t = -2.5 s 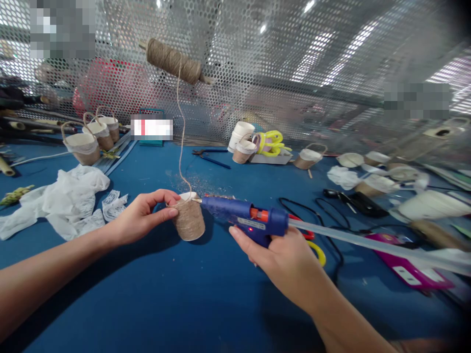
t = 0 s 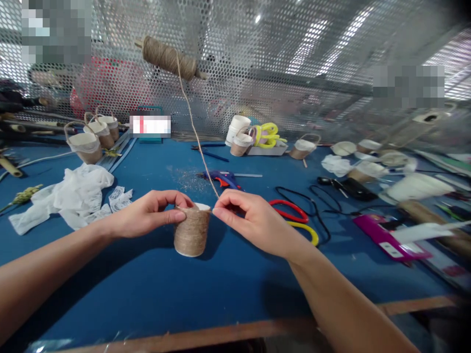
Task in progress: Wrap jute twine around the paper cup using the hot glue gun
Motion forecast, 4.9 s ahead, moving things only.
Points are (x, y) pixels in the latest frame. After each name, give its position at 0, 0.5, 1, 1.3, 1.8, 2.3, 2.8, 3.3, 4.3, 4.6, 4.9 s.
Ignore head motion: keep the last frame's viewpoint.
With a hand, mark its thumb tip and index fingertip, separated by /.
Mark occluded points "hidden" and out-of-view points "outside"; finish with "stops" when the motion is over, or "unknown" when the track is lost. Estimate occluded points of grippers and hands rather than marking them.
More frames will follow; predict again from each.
twine-wrapped paper cup: (192, 231) (193, 239) (194, 241) (195, 225) (195, 216) (193, 214) (191, 215) (194, 215) (195, 228) (197, 237) (197, 261)
jute twine strand: (205, 167) (208, 166) (206, 167) (208, 162) (209, 161) (208, 162) (205, 161) (206, 160) (199, 164) (208, 158) (190, 166)
left hand: (189, 213)/(184, 218) (188, 218)/(184, 222) (188, 218)/(184, 221) (187, 212)/(193, 194) (170, 178)/(163, 195) (174, 181)/(171, 188) (191, 189)/(188, 196) (198, 209)/(194, 209) (195, 208)/(189, 212) (197, 213)/(190, 218) (203, 233)/(195, 235)
right hand: (214, 208)/(218, 217) (214, 213)/(209, 215) (211, 213)/(213, 221) (212, 208)/(210, 216) (210, 212)/(206, 220) (207, 205)/(203, 211) (204, 202)/(200, 208) (205, 203)/(200, 210) (188, 146)/(190, 160) (195, 131)/(191, 136) (195, 169)/(186, 171)

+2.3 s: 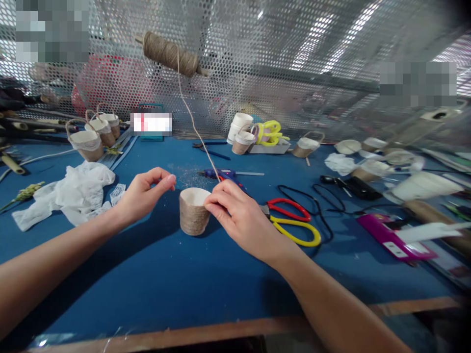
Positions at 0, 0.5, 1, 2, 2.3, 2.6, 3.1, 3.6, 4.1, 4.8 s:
twine-wrapped paper cup: (194, 212) (192, 212) (195, 213) (197, 226) (198, 235) (198, 258) (194, 332) (203, 227) (198, 213) (192, 199)
blue hot glue gun: (227, 177) (227, 177) (227, 177) (227, 177) (227, 177) (227, 177) (227, 177) (227, 177) (226, 176) (253, 205)
jute twine strand: (210, 159) (207, 158) (208, 157) (201, 162) (210, 155) (191, 164) (181, 206) (165, 153) stops
left hand: (175, 179)/(172, 186) (192, 187)/(190, 193) (200, 207)/(195, 206) (197, 205)/(190, 210) (198, 210)/(191, 215) (204, 230)/(196, 232) (209, 307)/(197, 293) (199, 208)/(192, 211) (193, 202)/(188, 204) (187, 191)/(183, 195)
right hand: (209, 202)/(204, 209) (206, 199)/(202, 205) (206, 201)/(202, 208) (189, 143)/(192, 157) (196, 128)/(192, 134) (196, 166)/(187, 169) (188, 207)/(187, 212) (206, 151)/(205, 155) (226, 180)/(227, 177) (234, 216)/(242, 232)

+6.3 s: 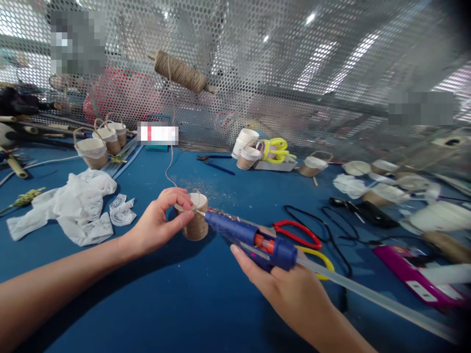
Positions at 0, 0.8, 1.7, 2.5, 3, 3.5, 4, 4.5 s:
blue hot glue gun: (253, 240) (257, 238) (255, 239) (258, 234) (257, 233) (262, 233) (262, 231) (256, 237)
right hand: (248, 257)/(228, 252) (258, 251)/(229, 249) (261, 254)/(228, 248) (260, 245)/(226, 243) (263, 243)/(230, 243) (245, 241)/(256, 271) (248, 239)/(244, 257) (241, 247)/(238, 265)

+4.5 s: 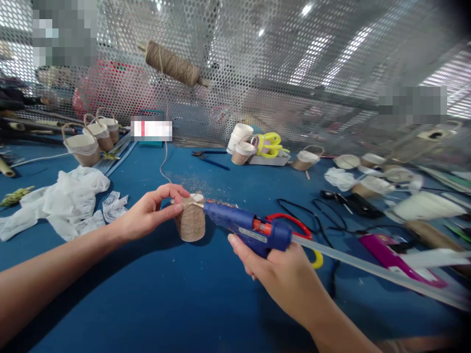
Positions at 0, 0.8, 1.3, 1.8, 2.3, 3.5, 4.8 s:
blue hot glue gun: (249, 228) (261, 222) (257, 222) (256, 223) (257, 218) (256, 219) (249, 234)
right hand: (235, 239)/(232, 256) (239, 231)/(251, 252) (236, 227)/(241, 247) (235, 231)/(241, 252) (236, 225)/(244, 245) (236, 227)/(242, 247) (229, 245)/(234, 264)

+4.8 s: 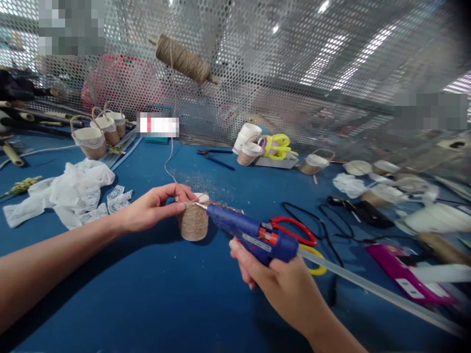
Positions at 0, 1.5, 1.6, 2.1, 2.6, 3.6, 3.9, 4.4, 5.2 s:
twine-wrapped paper cup: (194, 219) (193, 216) (192, 216) (185, 217) (188, 242) (181, 245) (182, 251) (182, 243) (183, 254)
blue hot glue gun: (254, 236) (264, 204) (258, 195) (232, 178) (238, 192) stops
jute twine strand: (169, 160) (169, 160) (169, 160) (169, 160) (169, 160) (182, 182) (185, 180) stops
left hand: (189, 203)/(183, 209) (187, 203)/(182, 208) (186, 204)/(182, 209) (182, 208)/(177, 214) (186, 223)/(180, 226) (186, 223)/(182, 222) (185, 227)/(182, 224) (187, 222)/(181, 221) (181, 228)/(179, 229)
right hand: (232, 246)/(236, 266) (248, 212)/(244, 218) (248, 203)/(247, 205) (231, 180)/(230, 179) (206, 210)/(200, 213) (213, 229)/(217, 240) (214, 230)/(217, 241) (217, 239)/(220, 251) (217, 232)/(217, 241)

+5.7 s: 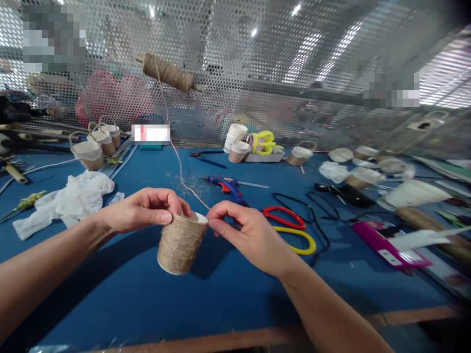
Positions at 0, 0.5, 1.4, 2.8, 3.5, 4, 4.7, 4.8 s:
twine-wrapped paper cup: (181, 243) (186, 240) (188, 232) (182, 229) (182, 230) (182, 230) (185, 233) (185, 235)
jute twine strand: (182, 181) (182, 179) (189, 180) (181, 181) (178, 181) (177, 181) (171, 178) (170, 178)
left hand: (173, 220)/(174, 219) (179, 220)/(181, 216) (188, 224)/(185, 227) (187, 221)/(184, 224) (187, 221)/(186, 225) (189, 222)/(186, 224) (180, 217)/(183, 215) (181, 216)/(180, 218)
right hand: (208, 219)/(210, 227) (208, 220)/(204, 225) (203, 222)/(198, 228) (196, 222)/(189, 221) (196, 221)/(192, 227) (195, 221)/(191, 226) (202, 220)/(202, 224) (201, 221)/(201, 225)

